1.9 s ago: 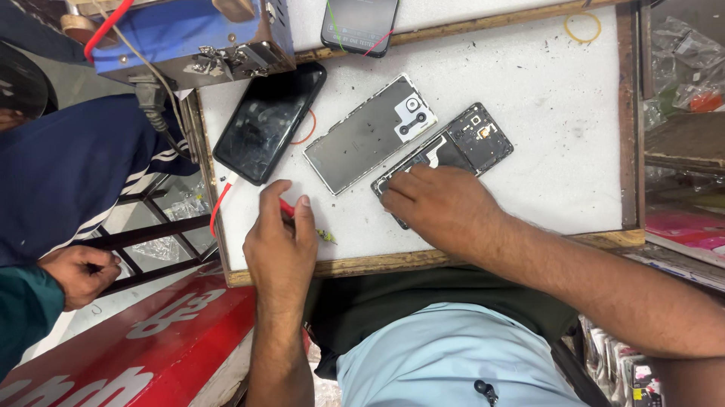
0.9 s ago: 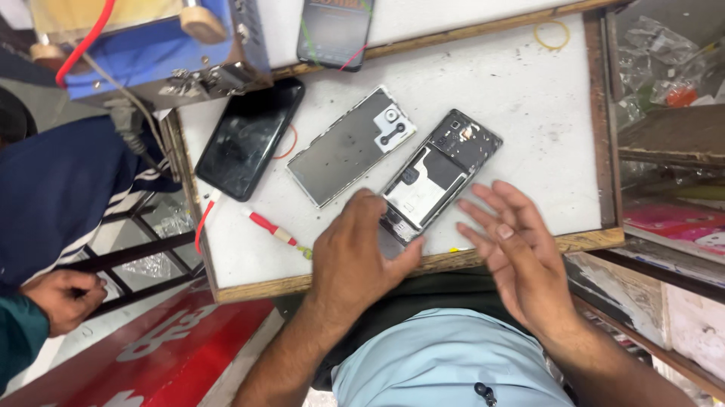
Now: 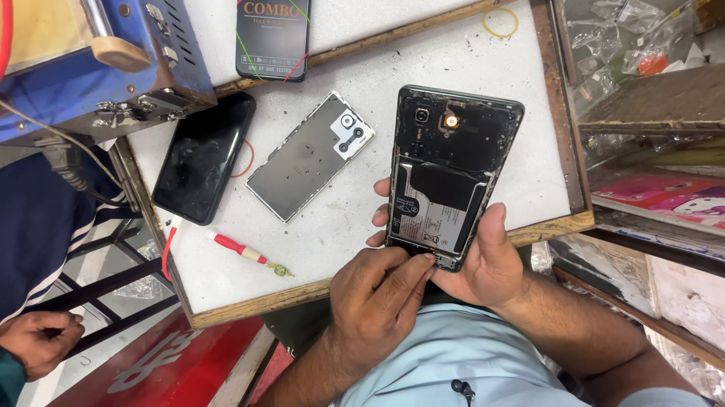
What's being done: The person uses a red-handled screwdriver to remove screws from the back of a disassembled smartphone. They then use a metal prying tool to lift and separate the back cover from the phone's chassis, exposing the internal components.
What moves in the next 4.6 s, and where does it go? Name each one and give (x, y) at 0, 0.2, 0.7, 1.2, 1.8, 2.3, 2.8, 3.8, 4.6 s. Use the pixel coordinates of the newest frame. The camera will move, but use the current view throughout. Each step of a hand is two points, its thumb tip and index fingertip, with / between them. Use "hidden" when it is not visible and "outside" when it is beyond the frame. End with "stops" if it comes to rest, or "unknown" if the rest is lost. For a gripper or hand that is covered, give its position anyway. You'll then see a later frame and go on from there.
opened smartphone chassis: (449, 176) (443, 178) (426, 185) (425, 171) (485, 176) (465, 226) (455, 241) (447, 156) (391, 189)
small black and silver speaker module: (424, 253) (422, 252) (417, 250) (412, 247) hidden hidden hidden (287, 170) (283, 182)
left hand: (432, 272)/(429, 255) (430, 274)/(434, 251) (426, 265)/(425, 244) (435, 259)/(413, 235) (434, 262)/(409, 245) (418, 241)/(396, 251) (402, 242)/(387, 248) (288, 191)/(276, 151) (372, 244)/(348, 214)
right hand: (504, 202)/(405, 168) (497, 206)/(401, 172) (475, 209)/(395, 180) (469, 184)/(387, 171) (496, 240)/(451, 161) (469, 282)/(428, 187) (457, 291)/(427, 194) (488, 165)/(425, 140) (492, 168)/(491, 130)

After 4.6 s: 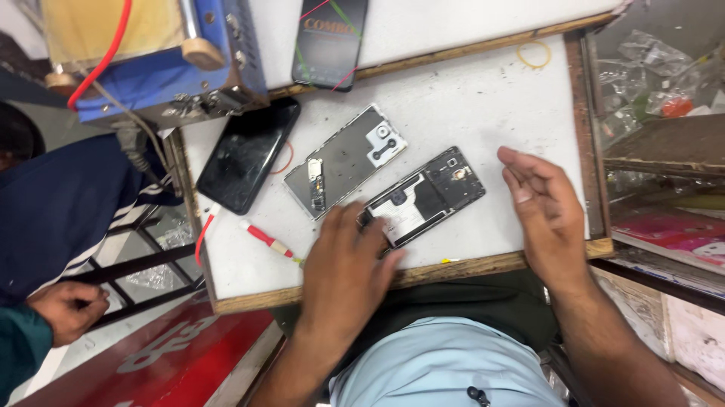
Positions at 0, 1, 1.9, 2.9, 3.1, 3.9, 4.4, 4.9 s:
red-handled screwdriver: (276, 245) (402, 182) hidden hidden hidden hidden (407, 191) (399, 188)
opened smartphone chassis: (419, 200) (415, 212) stops
left hand: (394, 252)/(375, 220) (401, 182)/(379, 150) (432, 198)/(426, 178) (414, 200)/(436, 182) (425, 189)/(437, 167) (415, 206)/(443, 180) (421, 185)/(399, 168) (405, 185)/(384, 167)
right hand: (515, 189)/(517, 154) (451, 234)/(455, 199) (451, 235)/(456, 200) (471, 212)/(471, 157) (465, 195)/(459, 157) (476, 188)/(461, 165) (455, 200)/(451, 175) (447, 206)/(443, 183)

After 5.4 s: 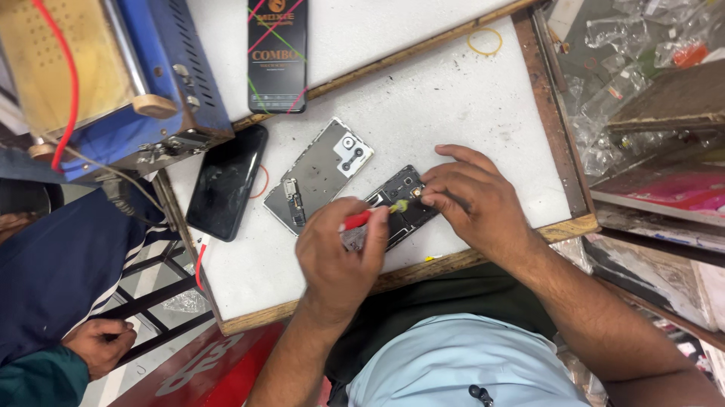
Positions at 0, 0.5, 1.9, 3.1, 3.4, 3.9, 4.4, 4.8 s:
red-handled screwdriver: (367, 216) (374, 218) (397, 209) (391, 210) (389, 211) (336, 231) (315, 241) (307, 245)
left hand: (385, 209)/(355, 199) (391, 209)/(372, 198) (406, 211)/(395, 190) (394, 221)/(408, 206) (412, 209)/(386, 198) (352, 224)/(314, 213) (331, 237)/(291, 229) (323, 239)/(285, 234)
right hand: (422, 204)/(426, 194) (429, 231)/(431, 219) (410, 252)/(419, 240) (425, 241)/(422, 230) (429, 223)/(425, 202) (420, 229)/(408, 213) (406, 221)/(408, 210) (424, 215)/(411, 197)

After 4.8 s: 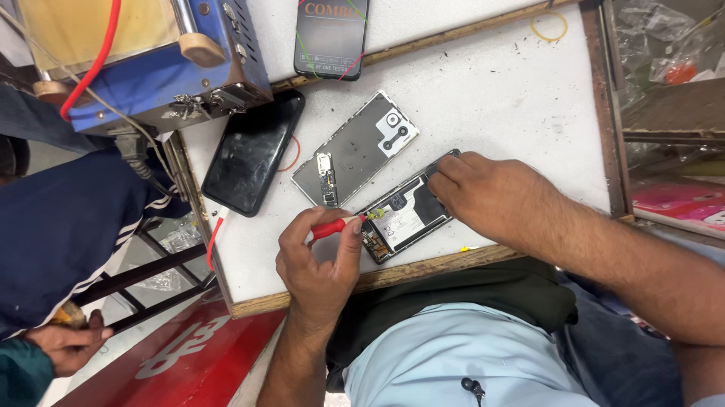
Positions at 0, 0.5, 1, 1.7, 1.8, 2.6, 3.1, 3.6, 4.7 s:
red-handled screwdriver: (342, 224) (338, 241) (331, 240) (425, 217) (432, 212) (482, 221) hidden hidden (450, 214)
left hand: (357, 219)/(322, 210) (353, 236)/(315, 228) (344, 234)/(305, 228) (433, 218)/(416, 191) (444, 214)/(428, 183) (481, 242)/(510, 225) (474, 218)/(488, 197) (482, 220)/(488, 197) (461, 213)/(461, 192)
right hand: (460, 203)/(449, 183) (460, 206)/(454, 196) (457, 192)/(448, 177) (459, 147)/(442, 139) (501, 173)/(481, 165) (494, 209)/(479, 190) (483, 214)/(477, 193) (476, 227)/(469, 204) (487, 206)/(482, 189)

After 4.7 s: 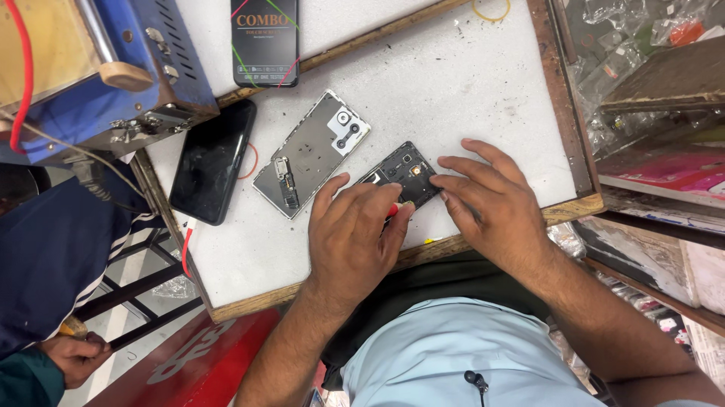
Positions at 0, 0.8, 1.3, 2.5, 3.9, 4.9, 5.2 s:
red-handled screwdriver: (392, 210) (405, 198) (447, 208) hidden (442, 187) (449, 187) (436, 177)
left hand: (408, 208)/(395, 189) (425, 195)/(408, 176) (455, 224)/(474, 207) (445, 201)/(427, 176) (458, 194)/(463, 182) (464, 197)/(463, 184) (439, 195)/(453, 169)
right hand: (445, 196)/(436, 180) (443, 199)/(438, 176) (444, 203)/(440, 180) (441, 204)/(438, 188) (458, 196)/(447, 186) (459, 198)/(446, 186) (465, 193)/(448, 184)

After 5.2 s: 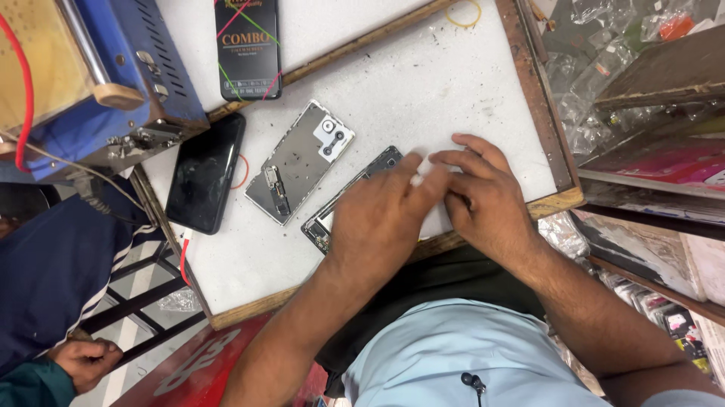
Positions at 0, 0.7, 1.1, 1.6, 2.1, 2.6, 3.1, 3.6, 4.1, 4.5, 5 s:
red-handled screwdriver: (419, 179) (425, 192) (428, 200) (400, 193) (386, 180) (424, 195) (417, 180) (414, 154) (413, 155) (393, 190) (258, 237)
left hand: (423, 195)/(434, 170) (439, 191)/(424, 176) (437, 213)/(454, 189) (419, 191)/(395, 173) (407, 176)/(384, 157) (423, 211)/(446, 190) (429, 194)/(442, 166) (423, 170)/(430, 144) (434, 163)/(411, 141) (417, 188)/(384, 174) (267, 234)/(221, 235)
right hand: (453, 194)/(435, 185) (445, 200)/(435, 189) (447, 198)/(437, 188) (432, 203)/(432, 190) (436, 190)/(442, 182) (445, 188)/(442, 177) (445, 193)/(439, 176) (450, 192)/(437, 174) (438, 193)/(441, 180) (436, 198)/(437, 188) (336, 187)/(317, 172)

